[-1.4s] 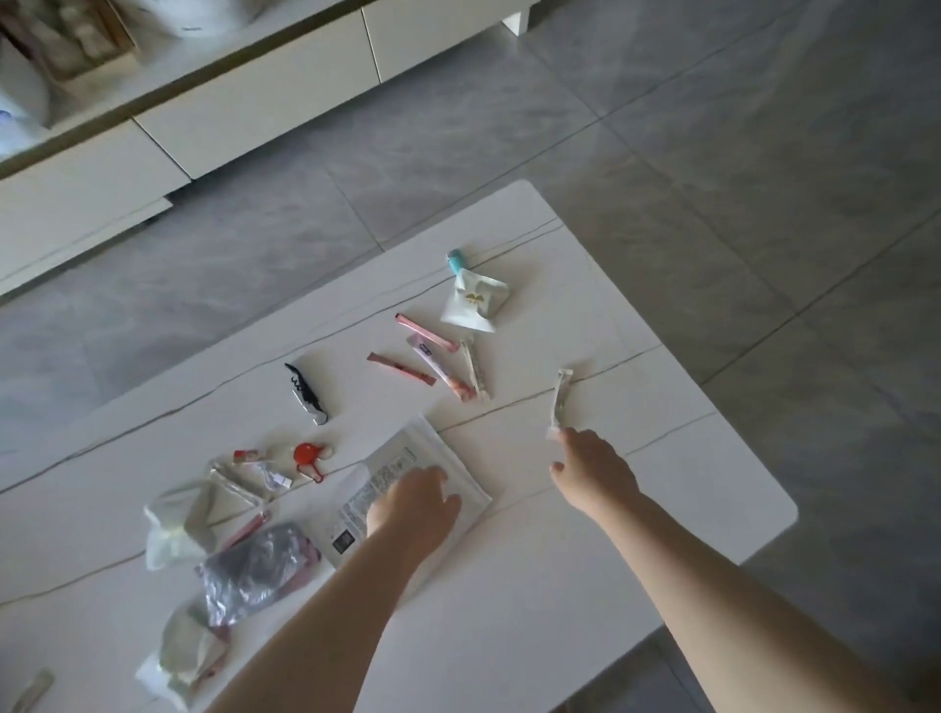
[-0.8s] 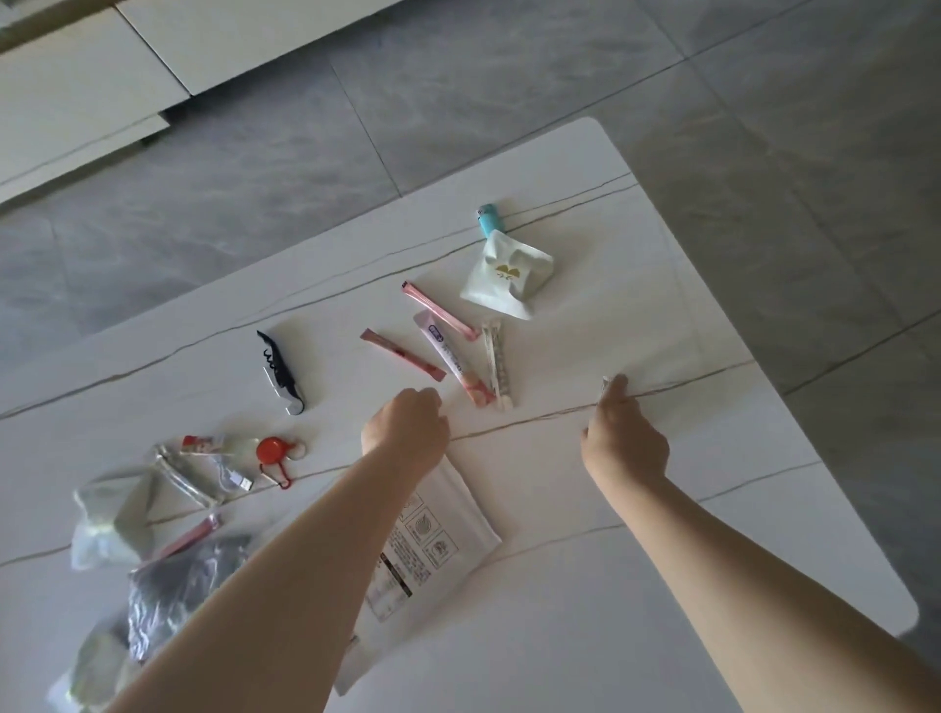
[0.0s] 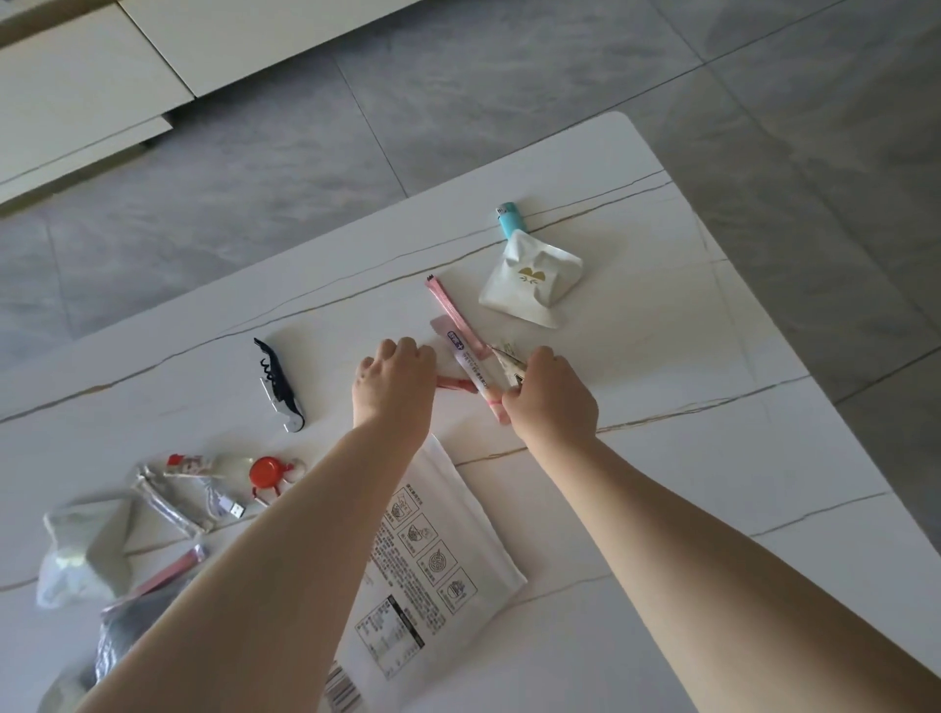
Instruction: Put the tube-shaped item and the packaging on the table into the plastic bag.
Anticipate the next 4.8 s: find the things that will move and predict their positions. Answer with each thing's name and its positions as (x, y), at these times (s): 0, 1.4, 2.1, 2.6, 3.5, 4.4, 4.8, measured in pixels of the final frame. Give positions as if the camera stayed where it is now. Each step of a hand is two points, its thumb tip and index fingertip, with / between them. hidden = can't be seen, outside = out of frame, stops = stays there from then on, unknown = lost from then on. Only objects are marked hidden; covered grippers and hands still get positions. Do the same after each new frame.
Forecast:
red stick sachet: (448, 384) outside hidden hidden hidden hidden hidden
silver-white stick sachet: (509, 360) outside hidden hidden hidden hidden hidden
pink and purple tube sachet: (470, 368) outside hidden hidden hidden hidden hidden
silver-white stick sachet: (510, 376) outside hidden hidden hidden hidden hidden
left hand: (408, 386)/(419, 363) outside unknown
right hand: (511, 376)/(537, 365) outside unknown

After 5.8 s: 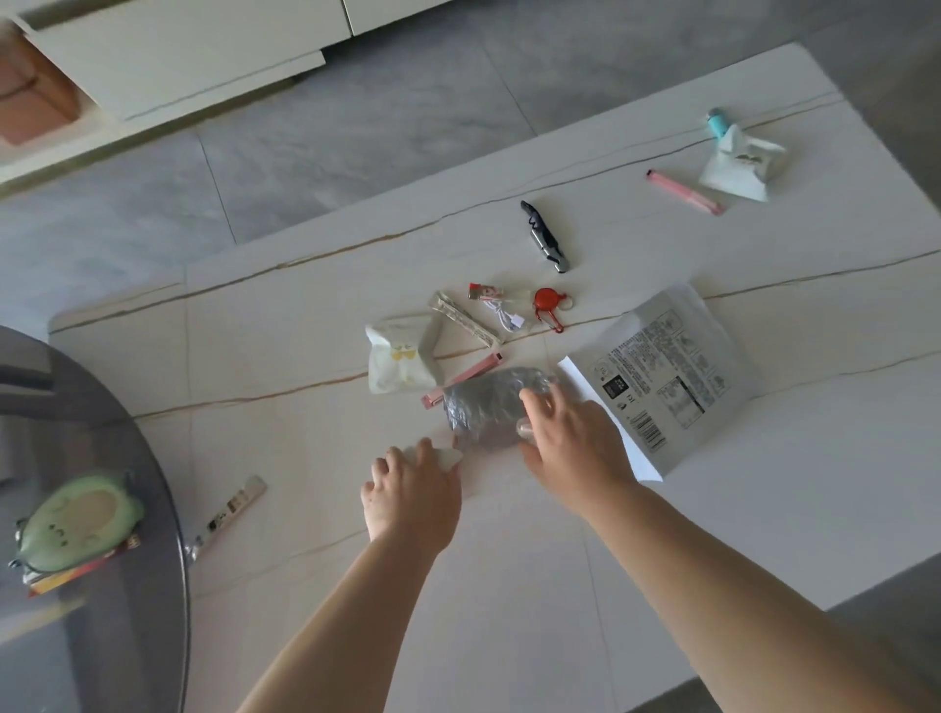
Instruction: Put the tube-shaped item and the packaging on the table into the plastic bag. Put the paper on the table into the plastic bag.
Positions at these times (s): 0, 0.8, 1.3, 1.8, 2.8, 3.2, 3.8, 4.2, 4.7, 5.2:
crumpled grey plastic wrapper: (493, 407) (514, 419) (695, 432) outside outside outside outside stops
crumpled white packet: (438, 457) (469, 458) hidden hidden hidden hidden outside outside hidden hidden
red stick sachet: (464, 461) (478, 449) (616, 445) outside hidden hidden hidden hidden hidden hidden
small clear wrapper: (525, 429) (537, 442) (733, 479) outside hidden hidden hidden hidden hidden hidden
left hand: (449, 460)/(427, 449) (454, 465)/(449, 448) (594, 453)/(576, 442) outside unknown
right hand: (536, 456)/(536, 415) (538, 480)/(557, 457) (740, 478)/(758, 465) outside unknown

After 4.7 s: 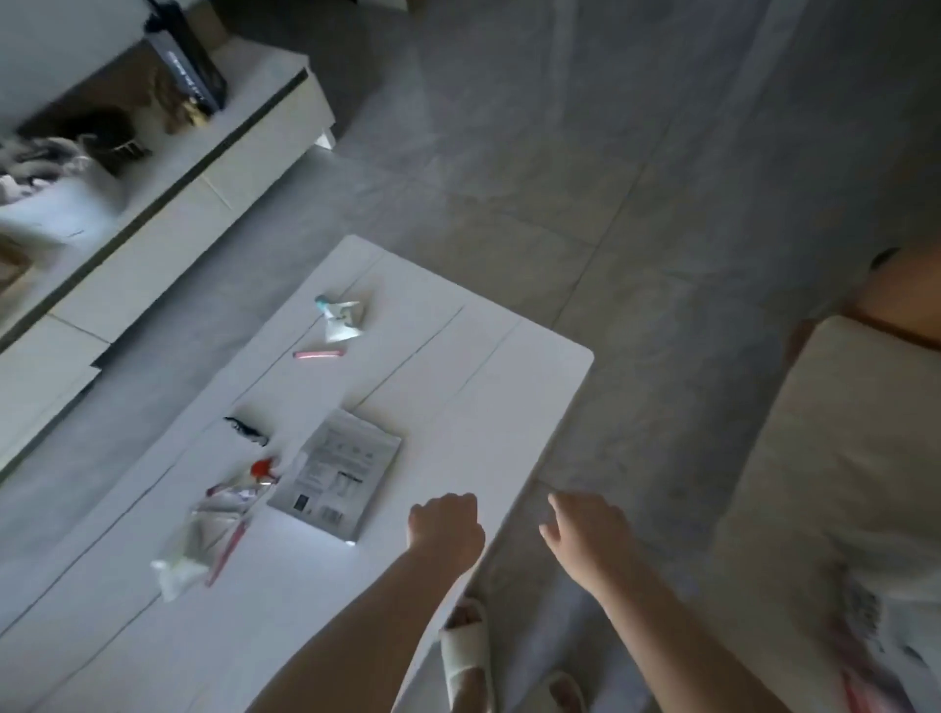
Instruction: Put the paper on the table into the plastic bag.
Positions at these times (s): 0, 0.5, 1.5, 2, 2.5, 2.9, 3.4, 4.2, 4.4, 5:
white plastic bag: (890, 625) (890, 625) (890, 625) (890, 625) (890, 625) (890, 625) (890, 625) (890, 625) (890, 625) outside
white printed paper pouch: (335, 475) (335, 475) (348, 474) (391, 414) (576, 365) outside outside outside outside outside
left hand: (472, 514)/(470, 504) (309, 491)/(315, 478) (295, 465)/(299, 460) (337, 399)/(337, 401) (520, 326)/(517, 333) (877, 424)/(851, 438) outside outside outside outside
right hand: (540, 515)/(550, 501) (378, 472)/(389, 460) (361, 485)/(368, 474) (421, 415)/(442, 403) (637, 381)/(630, 388) outside outside outside outside outside

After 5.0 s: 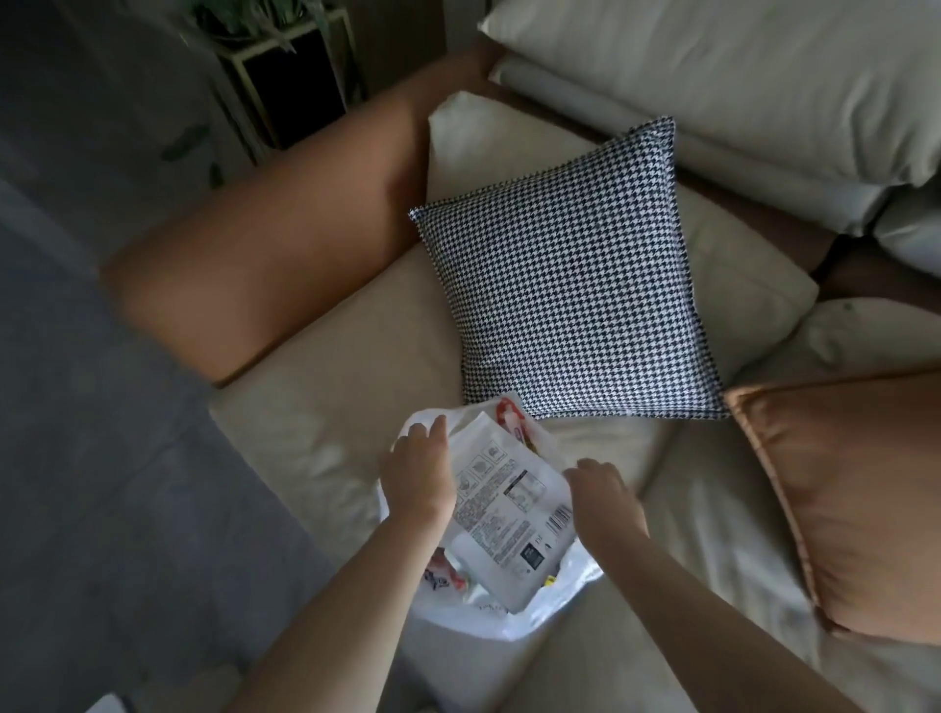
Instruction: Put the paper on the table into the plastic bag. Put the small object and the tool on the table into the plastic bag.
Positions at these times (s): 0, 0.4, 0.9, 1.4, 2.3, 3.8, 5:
white plastic bag: (493, 522) (502, 527) (493, 525) (522, 503) (510, 488) stops
white printed paper pouch: (503, 510) (503, 510) (503, 510) (460, 520) (473, 509) stops
left hand: (428, 439)/(436, 405) (424, 414)/(445, 396) (389, 400)/(413, 384) (347, 511)/(363, 485) outside outside outside
right hand: (585, 500)/(568, 487) (572, 462)/(545, 436) (601, 459)/(567, 441) (473, 530)/(474, 510) outside outside outside

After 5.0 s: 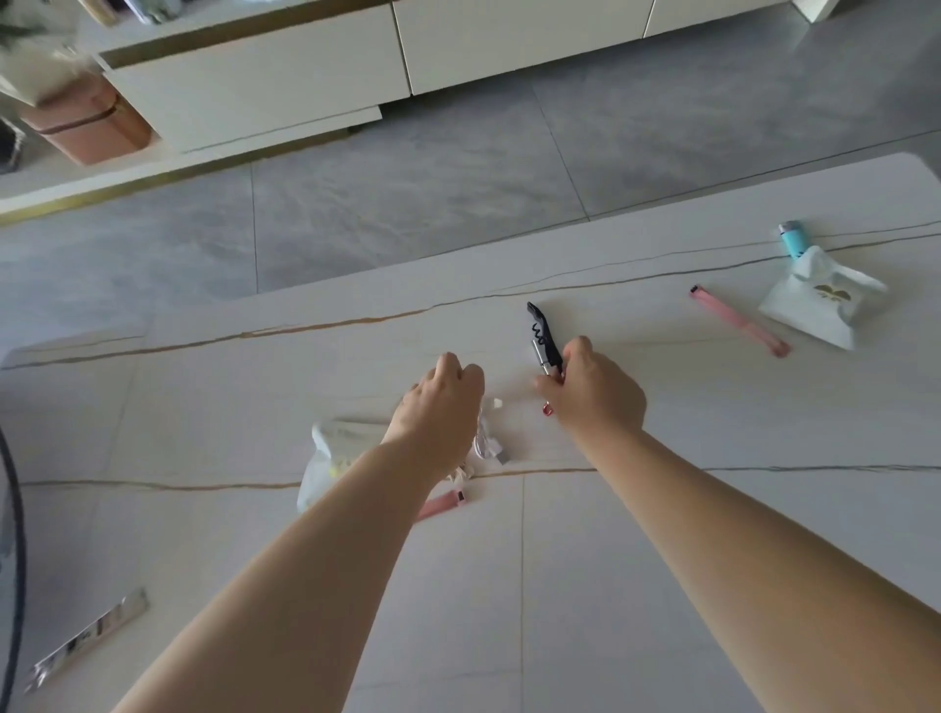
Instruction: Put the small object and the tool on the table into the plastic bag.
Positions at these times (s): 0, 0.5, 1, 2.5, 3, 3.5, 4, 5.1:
black corkscrew tool: (545, 343) (564, 372) (681, 465) hidden hidden hidden hidden hidden
red round keychain: (548, 409) (574, 437) (703, 547) hidden hidden hidden hidden hidden
small white cable with red tag: (487, 438) (505, 445) (600, 480) hidden hidden hidden hidden hidden
pink stick sachet: (740, 320) (740, 320) (740, 320) (740, 320) (740, 320) (740, 320) (740, 320) (759, 337)
white packet with gold logo: (820, 298) (820, 298) (820, 298) (820, 298) (820, 298) (820, 298) (820, 298) (841, 290)
left hand: (454, 405)/(470, 383) (460, 447)/(490, 407) (613, 499)/(597, 518) unknown
right hand: (551, 370)/(571, 364) (587, 403)/(601, 402) (694, 512)/(730, 541) unknown

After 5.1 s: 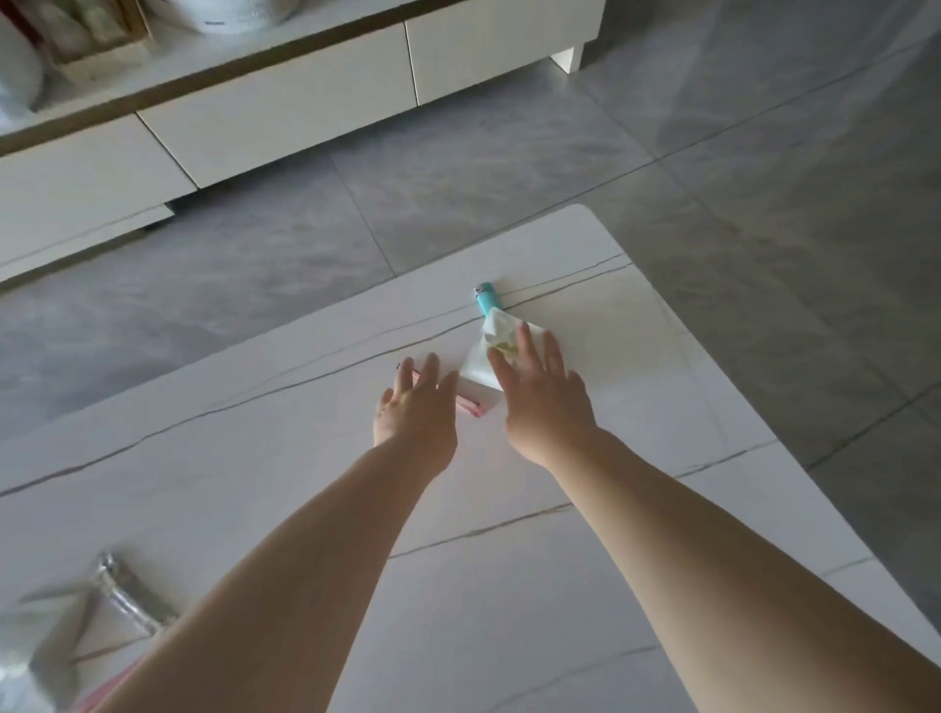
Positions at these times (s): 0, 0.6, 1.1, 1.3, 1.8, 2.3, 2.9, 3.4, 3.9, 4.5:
pink stick sachet: (459, 400) (499, 342) (500, 382) (488, 410) (475, 578) outside hidden hidden hidden hidden
teal lighter: (487, 298) (501, 305) (501, 362) (481, 401) (475, 610) hidden hidden hidden hidden hidden
white packet with gold logo: (503, 348) (537, 380) (537, 393) (529, 434) outside hidden hidden hidden hidden hidden
left hand: (429, 414)/(451, 358) (466, 332)/(487, 312) (457, 380)/(482, 348) (448, 438)/(458, 385) (461, 617)/(460, 625) unknown
right hand: (522, 400)/(493, 341) (564, 455)/(541, 415) (559, 420)/(537, 380) (558, 518)/(538, 467) (636, 696)/(633, 659) unknown

